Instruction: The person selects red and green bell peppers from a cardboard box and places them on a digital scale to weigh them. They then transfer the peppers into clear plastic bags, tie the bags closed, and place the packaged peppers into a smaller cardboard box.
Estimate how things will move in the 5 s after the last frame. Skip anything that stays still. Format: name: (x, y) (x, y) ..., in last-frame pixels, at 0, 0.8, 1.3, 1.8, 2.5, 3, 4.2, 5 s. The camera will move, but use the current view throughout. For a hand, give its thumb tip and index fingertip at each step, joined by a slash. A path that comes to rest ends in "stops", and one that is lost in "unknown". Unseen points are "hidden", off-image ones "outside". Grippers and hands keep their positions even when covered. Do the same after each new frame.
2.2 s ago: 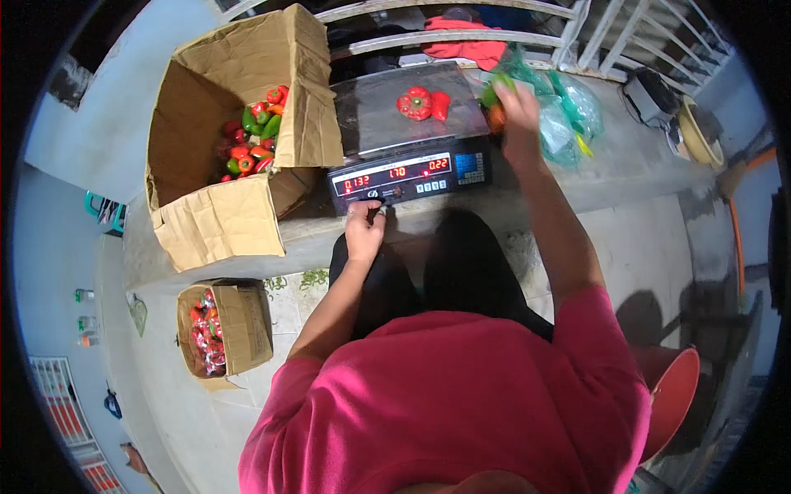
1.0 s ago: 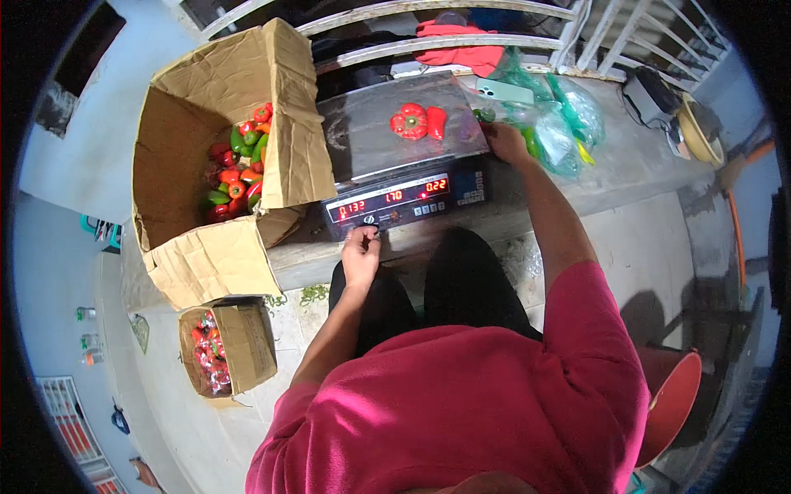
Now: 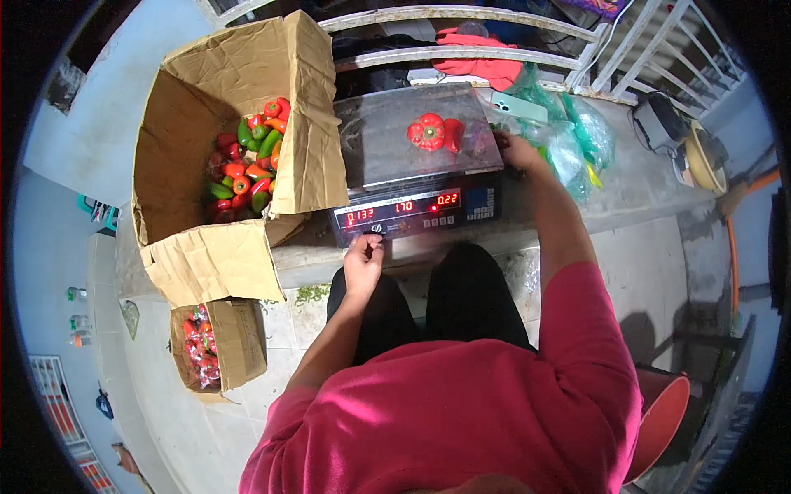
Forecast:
large round red bell pepper: (426, 132) (426, 132) (421, 135) (416, 161) (389, 196) (394, 192) (375, 259) (372, 261)
round green bell pepper: hidden (510, 108) (457, 104) (413, 129) stops
wrinkled red bell pepper: (500, 150) (500, 150) (500, 150) (500, 150) (500, 150) (500, 150) (492, 145) (374, 133)
left hand: (377, 246)/(377, 239) (409, 172)/(391, 138) (418, 142)/(399, 119) (410, 181)/(401, 147) (402, 207)/(370, 184) (410, 204)/(376, 179) (385, 272)/(364, 252) (386, 272)/(365, 252)
right hand: (503, 152)/(492, 132) (512, 116)/(511, 111) (470, 107)/(464, 112) (417, 128)/(424, 119) (473, 297)/(477, 267) (472, 294)/(476, 267) (491, 153)/(489, 132) (388, 146)/(386, 121)

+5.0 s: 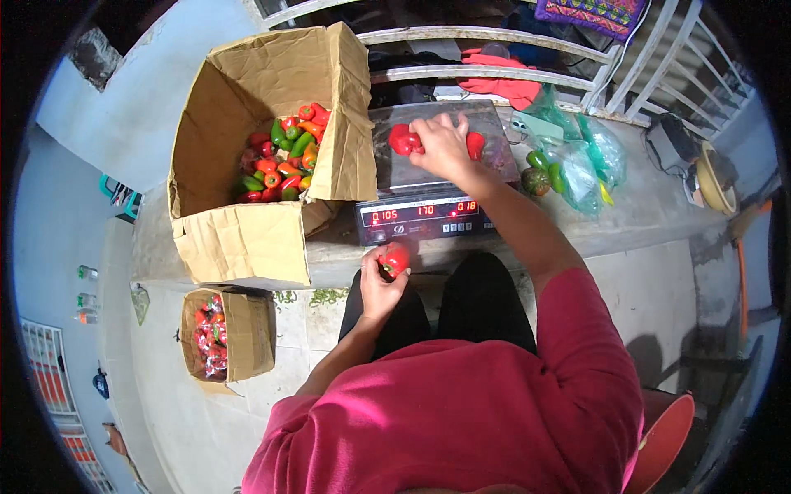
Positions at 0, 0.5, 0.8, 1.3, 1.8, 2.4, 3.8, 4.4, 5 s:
large round red bell pepper: (393, 259) (395, 257) (393, 258) (394, 257) (394, 258) (379, 263) (447, 264) (458, 271) (455, 271)
round green bell pepper: (441, 141) (439, 141) (445, 95) (464, 104) (446, 120) (423, 266) (475, 281) hidden hidden
left hand: (405, 271)/(387, 251) (405, 269)/(387, 250) (403, 268)/(383, 249) (405, 269)/(386, 249) (406, 268)/(387, 249) (361, 254)/(405, 256) (431, 248)/(464, 251) (444, 259)/(469, 262) (438, 258)/(460, 263)
right hand: (416, 154)/(416, 130) (448, 160)/(430, 126) (439, 114)/(447, 80) (456, 123)/(466, 91) (440, 139)/(446, 107) (423, 285)/(420, 249) (435, 81)/(447, 59) (316, 104)/(318, 103) (321, 143)/(323, 134)

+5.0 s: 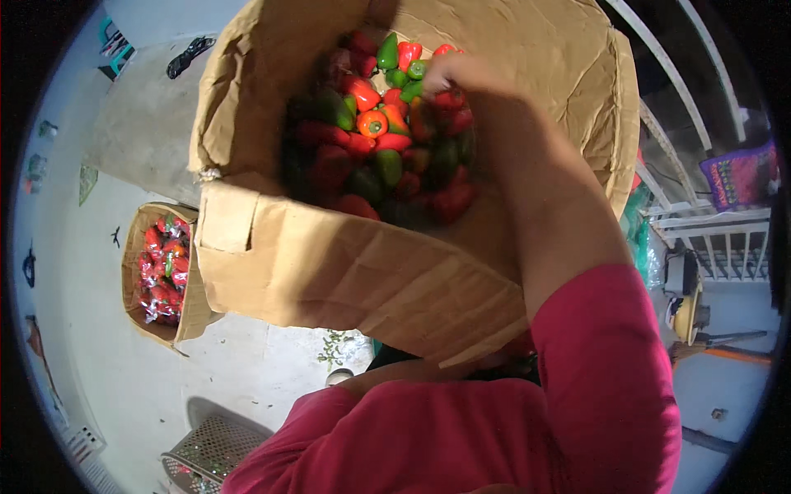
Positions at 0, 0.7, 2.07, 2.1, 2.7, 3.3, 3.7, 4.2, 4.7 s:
large round red bell pepper: (526, 337) (524, 337) (520, 324) (521, 324) (519, 320) (514, 319) (513, 318) (509, 312) (510, 307)
round green bell pepper: hidden hidden hidden hidden (530, 348) (527, 348) (528, 346) (524, 343) (563, 311)
pointed orange-red pepper: hidden hidden (500, 83) (550, 92) (615, 249) (601, 241) stops
left hand: (522, 321)/(534, 332) (523, 322)/(533, 333) (523, 304)/(538, 316) (522, 302)/(536, 314) (518, 302)/(536, 316) (513, 298)/(530, 312) (513, 299)/(528, 309) (506, 293)/(524, 307) (504, 287)/(515, 289)
right hand: (435, 100)/(435, 87) (390, 100)/(383, 93) (498, 84)/(481, 80) (535, 75)/(506, 66) (613, 236)/(614, 237) (608, 218)/(598, 231) (610, 223)/(596, 235) (525, 324)/(543, 289) (501, 347)/(528, 298)

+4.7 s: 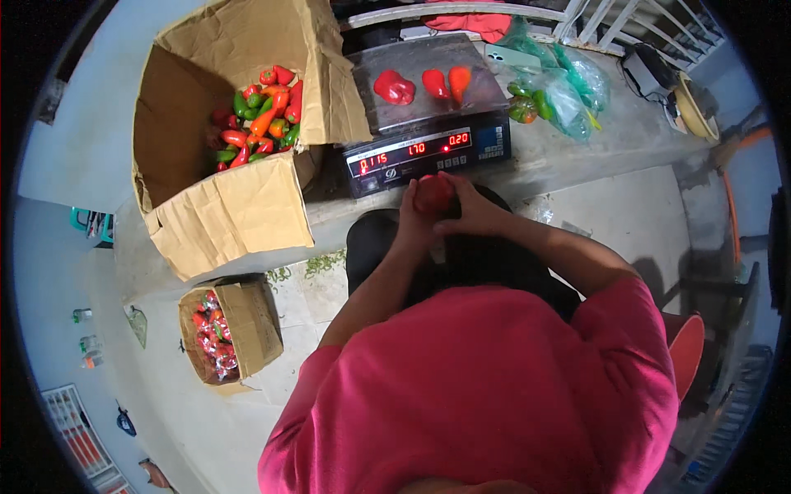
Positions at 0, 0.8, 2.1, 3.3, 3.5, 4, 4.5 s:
large round red bell pepper: (433, 194) (546, 124) (553, 145) stops
round green bell pepper: (486, 165) (518, 108) (517, 131) stops
left hand: (410, 181)/(433, 178) (516, 154)/(527, 138) (439, 241)/(438, 222) (435, 234)/(434, 223) (442, 230)/(442, 220) (431, 237)/(432, 227) (424, 238)/(425, 229)
right hand: (437, 230)/(441, 176) (531, 130)/(546, 121) (552, 112)/(558, 112) (555, 102)/(554, 108) (547, 109)/(553, 113) (550, 225)/(548, 218) (504, 269)/(505, 263)

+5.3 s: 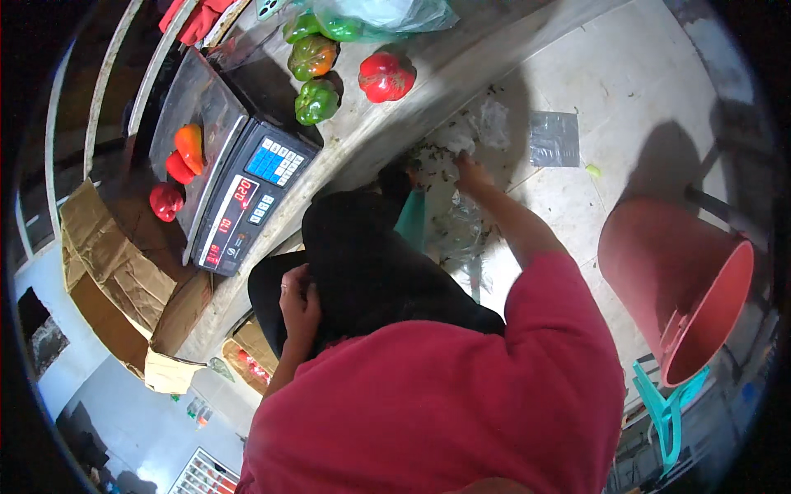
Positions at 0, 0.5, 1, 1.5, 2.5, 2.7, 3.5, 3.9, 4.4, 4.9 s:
crumpled clear plastic bag: (450, 143) (386, 233) (282, 275) (314, 254) hidden hidden hidden hidden hidden hidden
flat clear plastic bag: (552, 138) (552, 138) (552, 138) (552, 138) (552, 138) (552, 138) (552, 138) (552, 138) (553, 138) (516, 142)
left hand: (310, 286)/(305, 267) (379, 247)/(377, 209) (259, 286)/(260, 291) (282, 281)/(286, 278) (419, 351)/(407, 342) (425, 359)/(416, 345) (442, 341)/(432, 331) (434, 309)/(426, 318) (441, 298)/(431, 314) (442, 293)/(433, 311)
right hand: (458, 183)/(456, 157) (403, 232)/(391, 208) (303, 230)/(294, 182) (323, 247)/(299, 187) (574, 220)/(610, 195) (462, 284)/(452, 268) (483, 224)/(479, 238) (515, 175)/(530, 168) (529, 161)/(528, 157) (505, 182)/(514, 175)

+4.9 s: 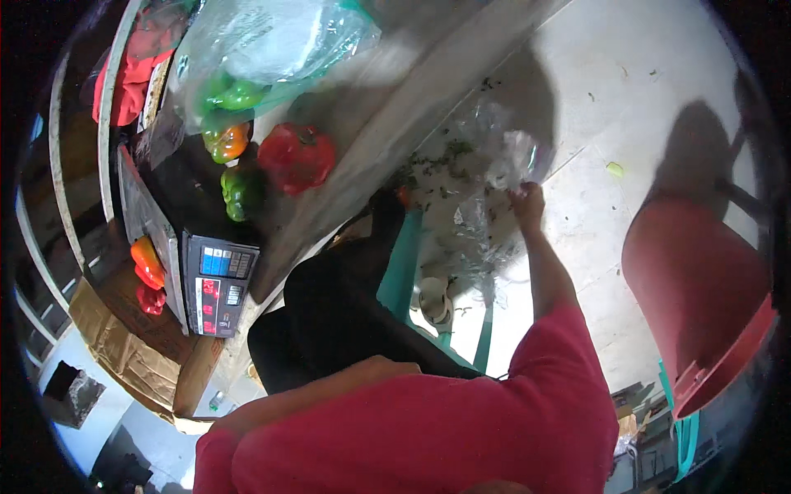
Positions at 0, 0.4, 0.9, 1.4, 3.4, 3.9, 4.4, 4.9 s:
flat clear plastic bag: (519, 158) (426, 317) (159, 172) (148, 110) (222, 416) (164, 378) (243, 442) (231, 470)
left hand: (416, 379)/(411, 388) (413, 392)/(418, 366) (245, 331)/(216, 306) (296, 338)/(273, 322) (213, 382)/(205, 374) (214, 385)/(212, 382) (256, 376)/(261, 377) (252, 401)/(251, 400)
right hand: (513, 192)/(523, 183) (482, 252)/(487, 242) (113, 88)/(128, 86) (184, 94)/(132, 64) (221, 388)/(211, 373) (89, 345)/(96, 336) unknown

